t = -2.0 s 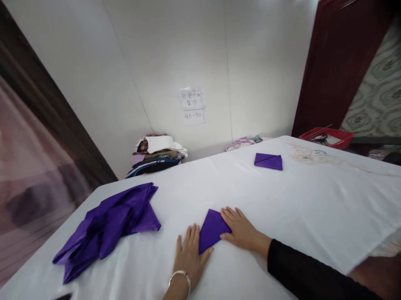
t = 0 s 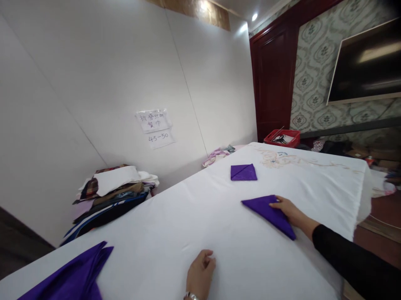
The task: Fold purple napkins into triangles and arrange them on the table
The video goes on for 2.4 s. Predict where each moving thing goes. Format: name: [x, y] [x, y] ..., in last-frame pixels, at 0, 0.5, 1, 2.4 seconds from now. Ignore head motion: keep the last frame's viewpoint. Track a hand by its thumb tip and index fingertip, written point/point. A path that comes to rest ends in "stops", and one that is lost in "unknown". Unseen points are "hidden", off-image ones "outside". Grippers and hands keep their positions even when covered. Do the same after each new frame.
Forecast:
purple napkin folded into a triangle: [271, 212] [281, 183] [267, 198] [221, 235]
right hand: [270, 205]/[268, 197] [282, 177]/[286, 175] [268, 193]/[268, 190] [226, 229]/[222, 220]

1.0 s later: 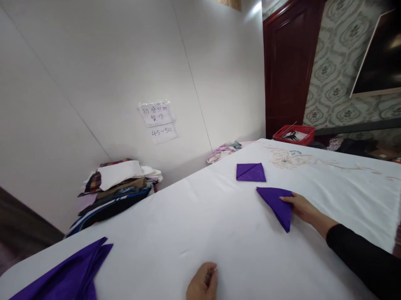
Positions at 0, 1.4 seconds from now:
purple napkin folded into a triangle: [278, 204] [225, 245]
left hand: [216, 269]/[216, 269] [218, 239]/[214, 232]
right hand: [279, 198]/[279, 194] [230, 241]/[225, 228]

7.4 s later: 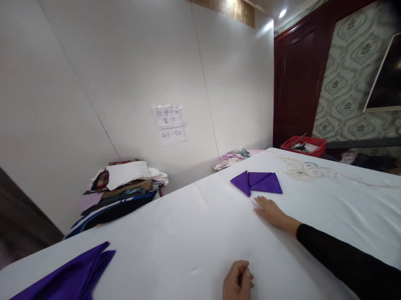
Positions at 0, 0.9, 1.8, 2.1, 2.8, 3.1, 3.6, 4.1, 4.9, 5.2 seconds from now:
left hand: [247, 266]/[248, 266] outside outside outside outside outside outside outside outside outside
right hand: [255, 210]/[253, 200] outside outside outside outside outside outside outside outside outside

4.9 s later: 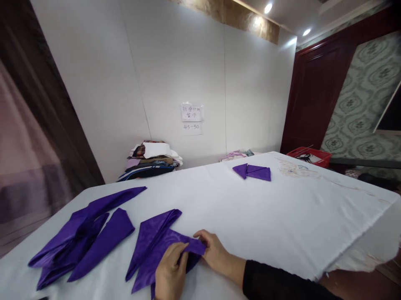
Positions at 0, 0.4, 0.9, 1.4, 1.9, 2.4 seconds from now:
purple satin napkin: [164, 262] [192, 242] [185, 247] [184, 249] [185, 248] [189, 246]
loosely folded purple napkin: [150, 235] [150, 235] [154, 227] [128, 239] [137, 242] [137, 242]
left hand: [185, 251]/[188, 245] [179, 246]/[174, 238] [140, 245]/[139, 246] [122, 253]/[118, 249] [167, 247]/[162, 236] [174, 248]/[175, 253]
right hand: [196, 248]/[192, 241] [209, 227]/[211, 230] [208, 229]/[208, 231] [206, 231]/[210, 234] [202, 234]/[201, 232] [208, 231]/[207, 233]

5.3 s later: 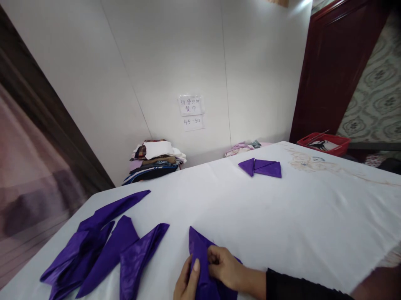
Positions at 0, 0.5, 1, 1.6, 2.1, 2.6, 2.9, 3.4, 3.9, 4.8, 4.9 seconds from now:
purple satin napkin: [206, 267] [210, 276] [222, 276] [231, 251] [231, 251] [227, 260] [226, 255] [221, 225] [223, 223] [226, 249] [229, 252]
loosely folded purple napkin: [139, 257] [139, 257] [139, 257] [151, 248] [134, 231] [115, 253] stops
loosely folded purple napkin: [112, 252] [112, 252] [112, 252] [112, 252] [98, 255] [94, 260] stops
left hand: [198, 265]/[195, 252] [196, 266]/[200, 271] [165, 279]/[163, 279] [154, 253]/[148, 245] [122, 244]/[129, 238] [205, 251]/[200, 242] [207, 256]/[207, 259] [188, 241]/[189, 241] [198, 250]/[200, 254] [180, 278]/[178, 297] [181, 280]/[179, 299]
right hand: [203, 272]/[207, 268] [209, 252]/[210, 263] [229, 240]/[231, 247] [242, 208]/[239, 205] [235, 244]/[229, 224] [236, 254]/[225, 227] [235, 227]/[233, 227] [242, 212]/[242, 214] [247, 206]/[248, 213] [234, 255]/[224, 247] [223, 280]/[212, 268]

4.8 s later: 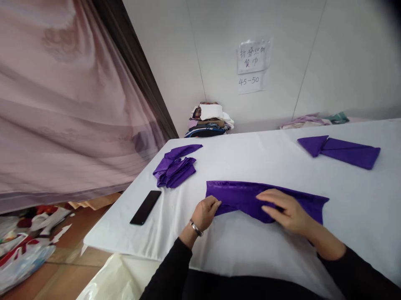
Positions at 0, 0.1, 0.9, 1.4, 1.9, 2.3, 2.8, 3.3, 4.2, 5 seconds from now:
purple satin napkin: [260, 202] [262, 205] [263, 209] [262, 210] [263, 209] [261, 210] [261, 216] [251, 214] [251, 182] [247, 178]
left hand: [220, 202]/[217, 211] [220, 203]/[217, 212] [224, 212]/[224, 218] [231, 227]/[233, 232] [228, 217]/[229, 225] [225, 232]/[225, 239] [241, 215]/[234, 195] [220, 179]/[221, 183] [208, 131]/[207, 133] [235, 217]/[237, 202]
right hand: [268, 208]/[259, 199] [253, 218]/[244, 207] [231, 217]/[226, 220] [232, 217]/[227, 219] [233, 219]/[229, 225] [246, 196]/[244, 198] [241, 203]/[239, 202] [279, 200]/[263, 185] [286, 140]/[284, 135] [301, 178]/[299, 174]

